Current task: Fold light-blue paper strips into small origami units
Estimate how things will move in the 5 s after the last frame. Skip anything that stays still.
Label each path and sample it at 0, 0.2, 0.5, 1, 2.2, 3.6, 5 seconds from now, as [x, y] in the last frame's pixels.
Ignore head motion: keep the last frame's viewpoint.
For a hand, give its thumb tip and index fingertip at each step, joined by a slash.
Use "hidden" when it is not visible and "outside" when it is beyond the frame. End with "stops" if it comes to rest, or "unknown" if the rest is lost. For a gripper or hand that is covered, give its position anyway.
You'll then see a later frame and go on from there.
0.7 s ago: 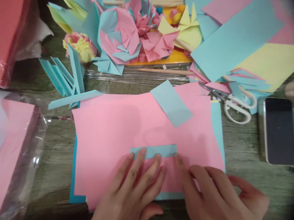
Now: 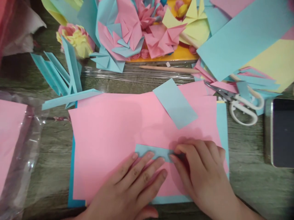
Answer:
folded light-blue paper strip: [159, 153] [160, 153] [160, 154] [159, 154] [159, 155] outside [170, 210]
right hand: [176, 155]/[177, 152] [173, 157]/[177, 147] [177, 154]/[179, 157] [175, 153]/[178, 156] [175, 152]/[180, 157] outside/[172, 203] [174, 217]/[170, 198]

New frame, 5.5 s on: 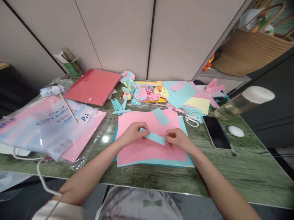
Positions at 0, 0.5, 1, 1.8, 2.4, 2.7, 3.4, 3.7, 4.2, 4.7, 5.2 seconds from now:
folded light-blue paper strip: [155, 138] [156, 136] [161, 133] [158, 145] [157, 141] [158, 144] [154, 130] [153, 143] [154, 144] [157, 145] [160, 144]
left hand: [148, 132]/[148, 135] [150, 132]/[150, 135] [139, 124]/[141, 126] [150, 143]/[152, 143] [155, 138]/[153, 139] [155, 140]/[155, 142] [147, 128]/[147, 130] [154, 140]/[154, 139] [156, 136]/[155, 138] [157, 136]/[154, 138] [155, 134]/[156, 137]
right hand: [166, 139]/[167, 143] [161, 136]/[161, 139] [167, 134]/[168, 138] [162, 142]/[163, 143] [161, 139]/[162, 140] [162, 142]/[162, 143] [168, 131]/[166, 132] [163, 136]/[166, 139] [163, 132]/[160, 135] [161, 136]/[161, 129] [163, 137]/[159, 130]

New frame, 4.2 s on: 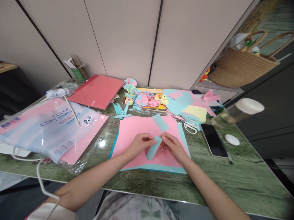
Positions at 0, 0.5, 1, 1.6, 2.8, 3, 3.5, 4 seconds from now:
folded light-blue paper strip: [154, 149] [158, 150] [160, 149] [160, 152] [161, 153] [161, 153] [162, 154] [162, 155]
right hand: [163, 137]/[160, 140] [162, 141]/[161, 134] [163, 142]/[159, 135] [163, 147]/[155, 142] [159, 143]/[163, 147] stops

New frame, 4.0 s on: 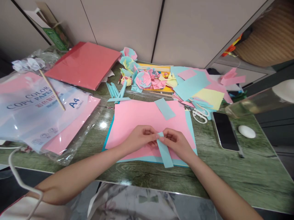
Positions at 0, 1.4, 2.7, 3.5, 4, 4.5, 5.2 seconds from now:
folded light-blue paper strip: [165, 150] [172, 124] [165, 122] [166, 122] [166, 124] [164, 123] [155, 135]
left hand: [161, 136]/[158, 139] [161, 140]/[160, 136] [162, 139]/[159, 133] [161, 139]/[158, 132] [159, 136]/[159, 132] [161, 140]/[159, 134] [154, 126]/[151, 123]
right hand: [161, 138]/[165, 141] [168, 138]/[166, 135] [164, 135]/[165, 133] [161, 135]/[165, 141] [163, 134]/[168, 142] [163, 134]/[167, 143] [158, 143]/[161, 147]

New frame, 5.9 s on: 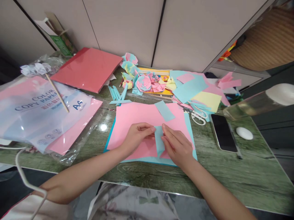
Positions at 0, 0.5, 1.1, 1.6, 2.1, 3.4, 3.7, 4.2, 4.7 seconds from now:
folded light-blue paper strip: [159, 141] [159, 141] [158, 146] [161, 146] [161, 148] [162, 148] [162, 147] [162, 148] [162, 150]
left hand: [156, 129]/[156, 130] [155, 130]/[156, 131] [155, 130]/[156, 132] [158, 132]/[158, 135] [157, 132]/[157, 134] [159, 135]/[159, 137] [159, 135]/[158, 137] stops
right hand: [165, 140]/[163, 128] [166, 139]/[161, 130] [164, 142]/[157, 138] [161, 135]/[165, 139] [160, 136]/[166, 139] [161, 136]/[166, 140] [161, 136]/[166, 141] [162, 136]/[165, 141] [161, 137]/[162, 142]

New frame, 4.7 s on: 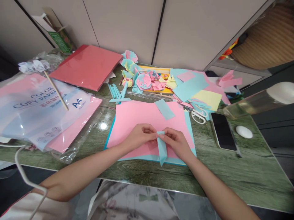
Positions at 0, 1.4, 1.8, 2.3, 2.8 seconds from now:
folded light-blue paper strip: [162, 148] [169, 122] [171, 122] [170, 121] [168, 121]
left hand: [160, 135]/[157, 137] [160, 136]/[159, 135] [161, 136]/[157, 132] stops
right hand: [161, 135]/[162, 140] [166, 137]/[166, 134] [166, 131]/[173, 133] [165, 131]/[172, 127] [162, 131]/[163, 134]

